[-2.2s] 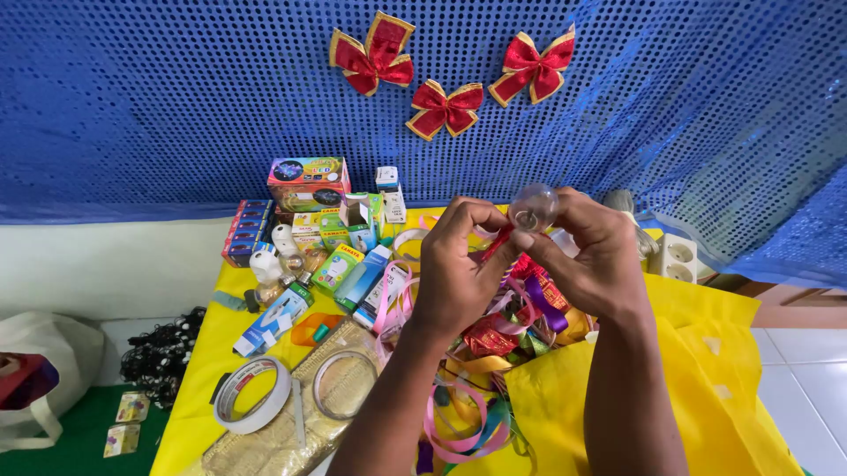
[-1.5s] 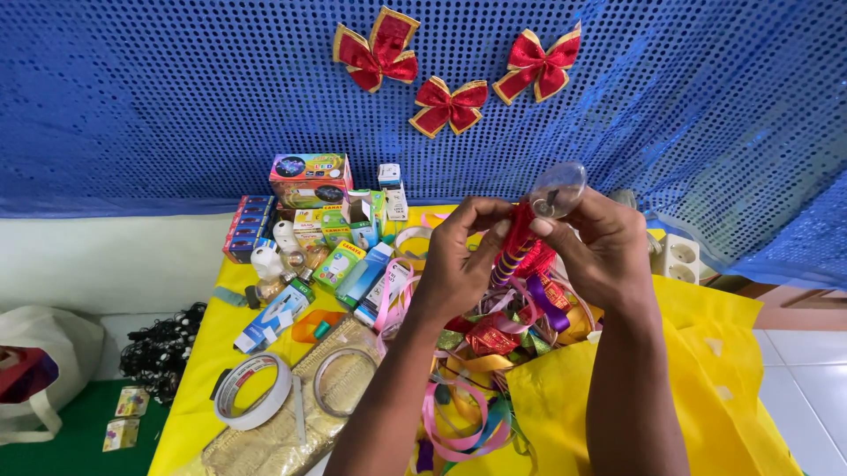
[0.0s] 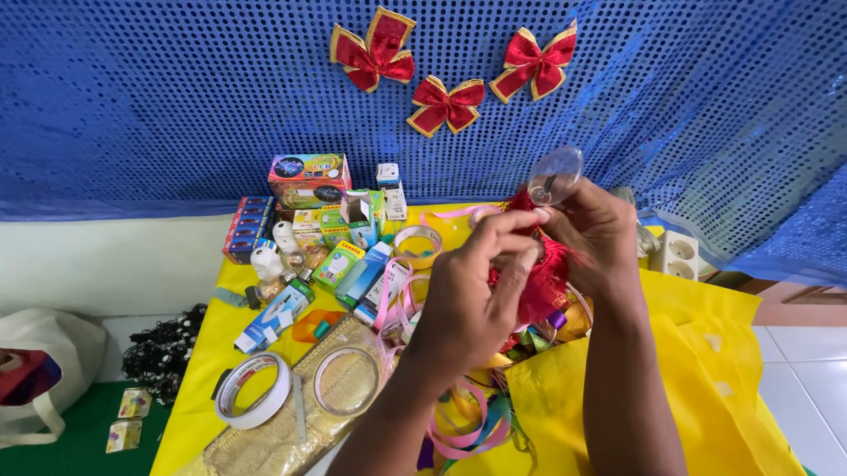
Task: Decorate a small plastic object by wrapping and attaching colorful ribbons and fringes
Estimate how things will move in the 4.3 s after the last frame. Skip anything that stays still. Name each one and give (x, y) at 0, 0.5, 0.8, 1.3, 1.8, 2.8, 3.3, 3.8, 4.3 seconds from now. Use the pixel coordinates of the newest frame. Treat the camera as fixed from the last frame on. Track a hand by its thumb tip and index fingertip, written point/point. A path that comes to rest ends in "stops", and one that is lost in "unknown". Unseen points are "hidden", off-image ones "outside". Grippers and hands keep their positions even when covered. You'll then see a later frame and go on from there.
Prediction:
clear bulb on purple-and-yellow striped stick: (540, 212) (538, 210) (538, 210) (527, 213) (501, 209) (493, 206) (495, 212) (489, 214) (488, 214)
red fringe trim: (536, 271) (532, 278) (522, 284) (519, 276) (511, 263) (497, 259) (523, 246) (516, 260) (515, 255)
left hand: (532, 247)/(540, 213) (516, 232)/(514, 207) (517, 224)/(517, 205) (514, 221)/(506, 208) (505, 217)/(496, 183) (493, 214)/(488, 186) (495, 216)/(491, 191) (490, 215)/(483, 193) (488, 214)/(481, 194)
right hand: (534, 209)/(538, 203) (527, 215)/(534, 209) (527, 217)/(537, 207) (523, 223)/(534, 217) (519, 225)/(512, 212) (501, 245)/(508, 216) (533, 216)/(530, 195) (513, 226)/(505, 215) (532, 220)/(518, 210)

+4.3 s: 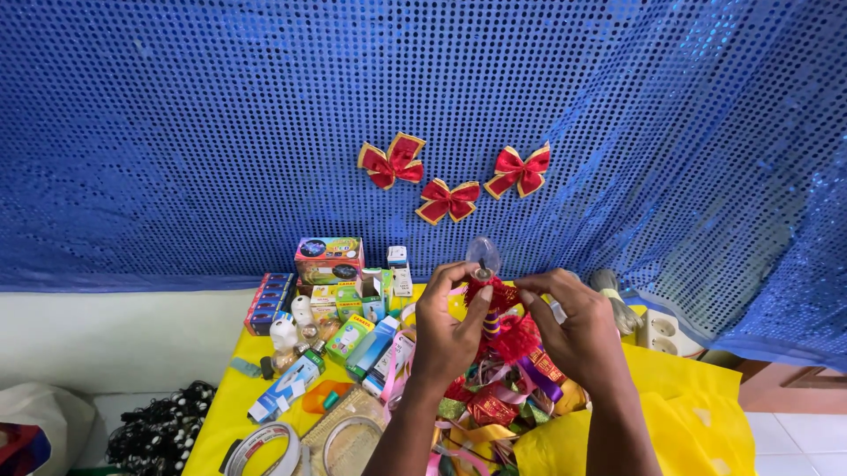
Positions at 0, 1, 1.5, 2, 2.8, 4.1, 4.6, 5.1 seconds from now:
clear bulb on purple-and-yellow striped stick: (486, 288) (489, 287) (490, 289) (493, 292) (501, 297) stops
red fringe trim: (510, 324) (494, 335) (507, 327) (518, 329) stops
left hand: (486, 288)/(480, 272) (491, 291)/(486, 272) (491, 291)/(485, 271) (494, 292)/(487, 273) (501, 300)/(496, 280) (501, 297)/(494, 285) (491, 294)/(491, 287) (499, 298)/(498, 290)
right hand: (523, 294)/(511, 285) (493, 322)/(505, 295) (524, 307)/(513, 300) (520, 301)/(510, 301) (524, 281)/(522, 281) (519, 282)/(523, 281) (520, 285)/(515, 282) (526, 279)/(525, 281)

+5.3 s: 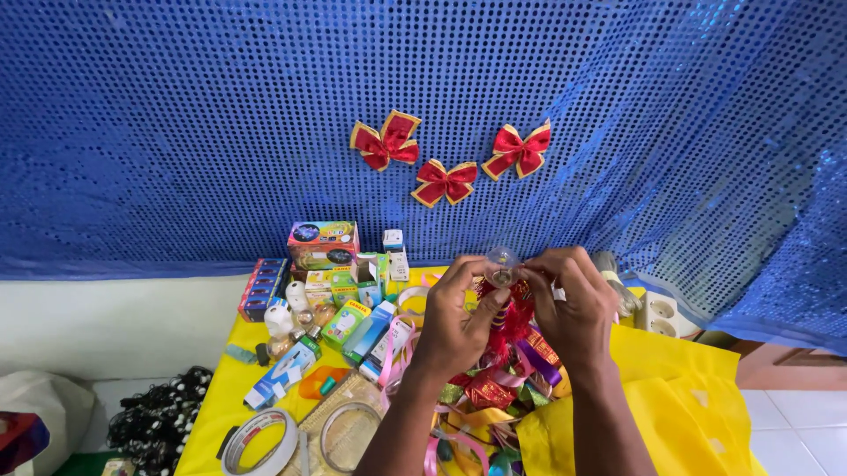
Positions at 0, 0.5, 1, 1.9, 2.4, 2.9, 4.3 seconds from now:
clear bulb on purple-and-yellow striped stick: (500, 288) (503, 285) (508, 287) (504, 285) (501, 287) (501, 290) (453, 271)
left hand: (504, 285)/(504, 275) (507, 286)/(501, 263) (513, 287)/(506, 272) (518, 287)/(498, 273) (509, 288)/(498, 278) (508, 291)/(497, 282) (448, 260)/(443, 252)
right hand: (522, 262)/(526, 265) (523, 261)/(527, 267) (524, 263)/(523, 271) (522, 262)/(523, 265) (522, 264)/(524, 270) (518, 264)/(516, 269) (526, 334)/(517, 327)

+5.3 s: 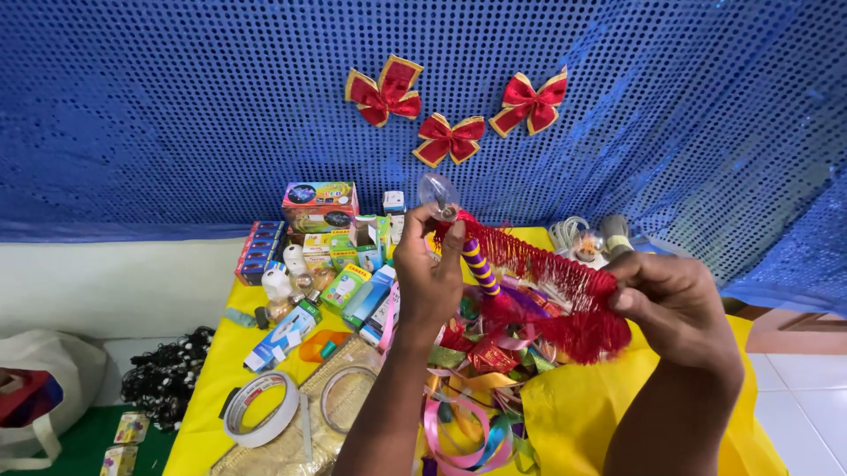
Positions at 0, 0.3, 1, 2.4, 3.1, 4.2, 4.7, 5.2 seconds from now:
clear bulb on purple-and-yellow striped stick: (462, 237) (463, 235) (474, 238) (493, 255) (504, 262) (502, 250) stops
red fringe trim: (556, 280) (560, 272) (512, 278) (532, 302) (526, 298) (520, 295) (514, 294) (511, 293)
left hand: (460, 223)/(450, 211) (460, 222)/(449, 213) (481, 236)/(472, 227) (500, 254)/(491, 238) (513, 265)/(503, 251) (507, 255)/(485, 211) (509, 254)/(490, 235) (506, 254)/(489, 236)
right hand: (615, 297)/(608, 299) (654, 307)/(643, 288) (539, 262)/(557, 220) (525, 249)/(518, 246) (535, 231)/(527, 239) (525, 241)/(513, 226) (512, 271)/(515, 222) (507, 267)/(508, 221)

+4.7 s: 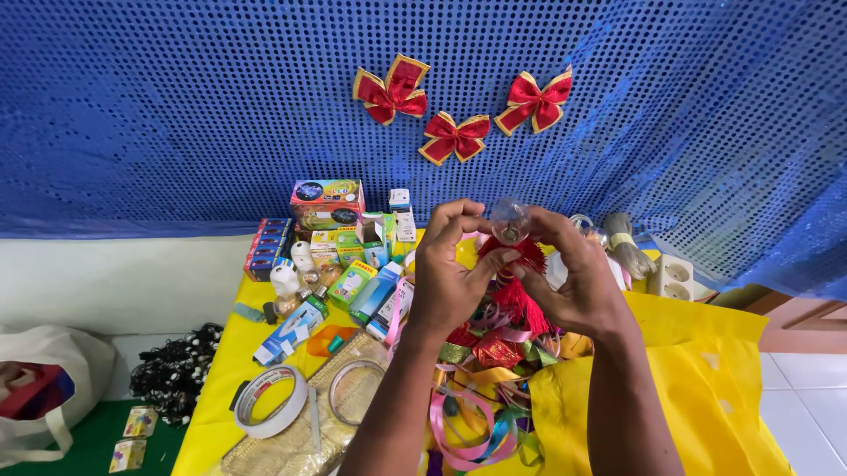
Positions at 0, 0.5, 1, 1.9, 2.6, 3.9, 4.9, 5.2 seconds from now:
clear bulb on purple-and-yellow striped stick: (508, 245) (505, 245) (484, 238) (512, 259) (509, 254) (511, 244) (520, 230) (517, 231)
red fringe trim: (519, 288) (516, 287) (513, 281) (516, 271) (492, 267) (491, 259) (516, 273) (521, 293)
left hand: (514, 248)/(495, 230) (511, 249)/(495, 231) (485, 235)/(480, 225) (524, 264)/(513, 245) (519, 253)/(500, 236) (477, 232)/(479, 225) (503, 244)/(499, 222) (513, 249)/(499, 222)
right hand: (516, 266)/(520, 218) (512, 262)/(513, 216) (528, 261)/(520, 239) (529, 253)/(506, 207) (505, 268)/(497, 237) (514, 249)/(503, 232) (520, 240)/(508, 220) (514, 242)/(505, 225)

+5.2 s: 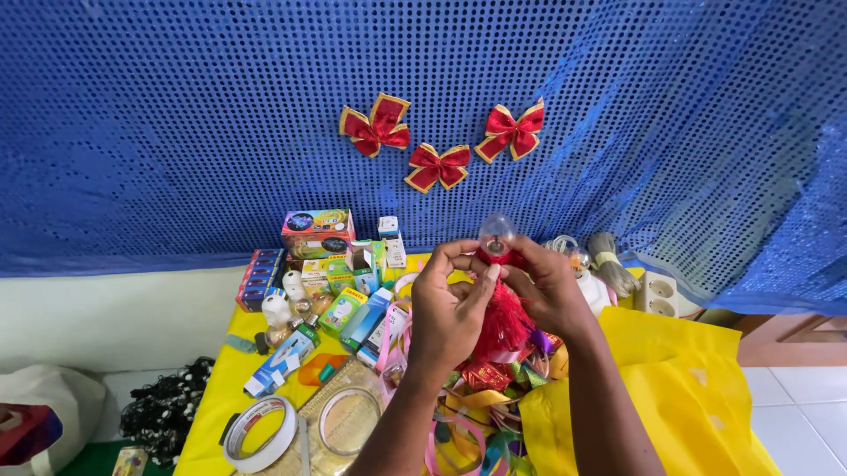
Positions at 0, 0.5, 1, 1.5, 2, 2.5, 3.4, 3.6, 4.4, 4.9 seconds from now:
clear bulb on purple-and-yellow striped stick: (496, 255) (488, 263) (465, 258) (465, 259) (460, 260) (465, 267) (500, 288) (504, 288) (494, 271) (489, 271)
red fringe trim: (503, 315) (492, 301) (479, 301) (477, 291) (509, 283) (542, 263) (557, 248) (556, 247) (542, 241) (547, 238)
left hand: (492, 272)/(479, 247) (495, 267)/(476, 240) (476, 256)/(466, 245) (479, 259)/(465, 247) (465, 254)/(455, 245) (474, 266)/(466, 246) (506, 304)/(501, 273) (505, 300)/(504, 273) (493, 281)/(500, 262) (491, 277)/(492, 264)
right hand: (495, 265)/(486, 249) (499, 270)/(482, 246) (500, 276)/(496, 273) (466, 302)/(493, 298) (508, 285)/(502, 264) (565, 285)/(562, 226) (542, 269)/(556, 215) (537, 268)/(549, 216) (499, 273)/(514, 221) (514, 260)/(529, 213)

